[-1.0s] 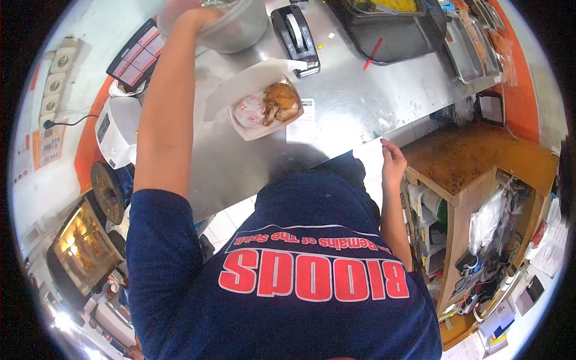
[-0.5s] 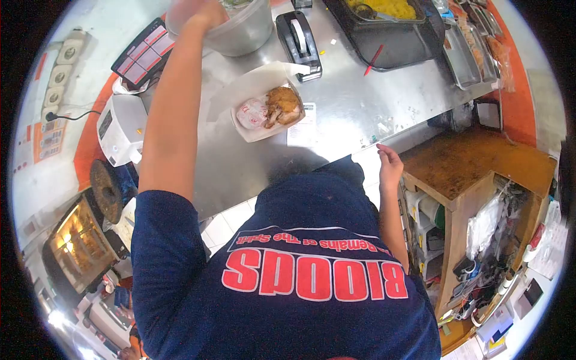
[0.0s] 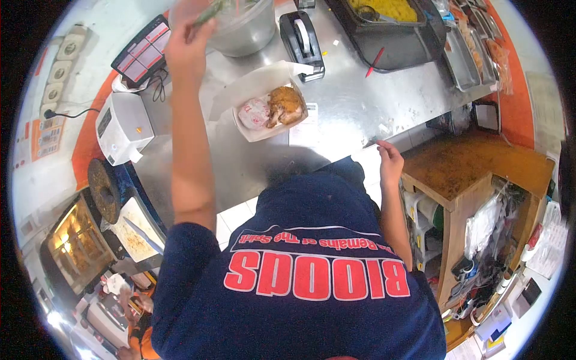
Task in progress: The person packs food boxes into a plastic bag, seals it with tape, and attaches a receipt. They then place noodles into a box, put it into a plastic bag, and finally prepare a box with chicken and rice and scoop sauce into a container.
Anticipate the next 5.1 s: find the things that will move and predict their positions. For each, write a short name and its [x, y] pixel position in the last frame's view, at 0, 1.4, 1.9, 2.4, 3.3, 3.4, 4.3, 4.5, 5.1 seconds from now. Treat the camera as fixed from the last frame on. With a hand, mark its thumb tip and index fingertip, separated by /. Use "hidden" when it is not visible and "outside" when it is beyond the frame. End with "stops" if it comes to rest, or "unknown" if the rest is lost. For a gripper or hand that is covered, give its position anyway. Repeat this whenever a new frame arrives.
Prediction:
small clear packet of green vegetables: [207, 13] [292, 95] hidden hidden hidden hidden hidden hidden hidden
small clear plastic sauce bag: hidden hidden hidden hidden hidden [502, 68] [516, 73] [519, 78] [525, 71]
left hand: [211, 24]/[208, 19] [289, 98]/[290, 82] [384, 152]/[383, 147] [396, 139]/[392, 133] [491, 72]/[489, 65] [501, 68]/[498, 62] [515, 78]/[513, 75] [519, 80]/[517, 79] [526, 74]/[523, 72]
right hand: [381, 148]/[379, 142] [423, 112]/[419, 107] [423, 117]/[424, 120] [466, 92]/[465, 96] [498, 63]/[497, 64] [504, 64]/[502, 64] [522, 78]/[518, 77] [523, 81]/[519, 79] [528, 74]/[523, 71]

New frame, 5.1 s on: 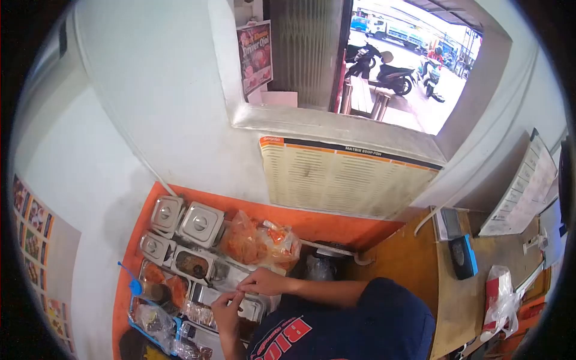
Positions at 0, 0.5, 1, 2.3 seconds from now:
small clear plastic sauce bag: [239, 292] [236, 280] [229, 280] [200, 311]
left hand: [241, 295]/[240, 296] [239, 283]/[239, 283] [235, 285]/[231, 288] [210, 311]/[187, 302]
right hand: [242, 292]/[241, 288] [242, 278]/[242, 280] [233, 280]/[236, 272] [211, 282]/[200, 278]

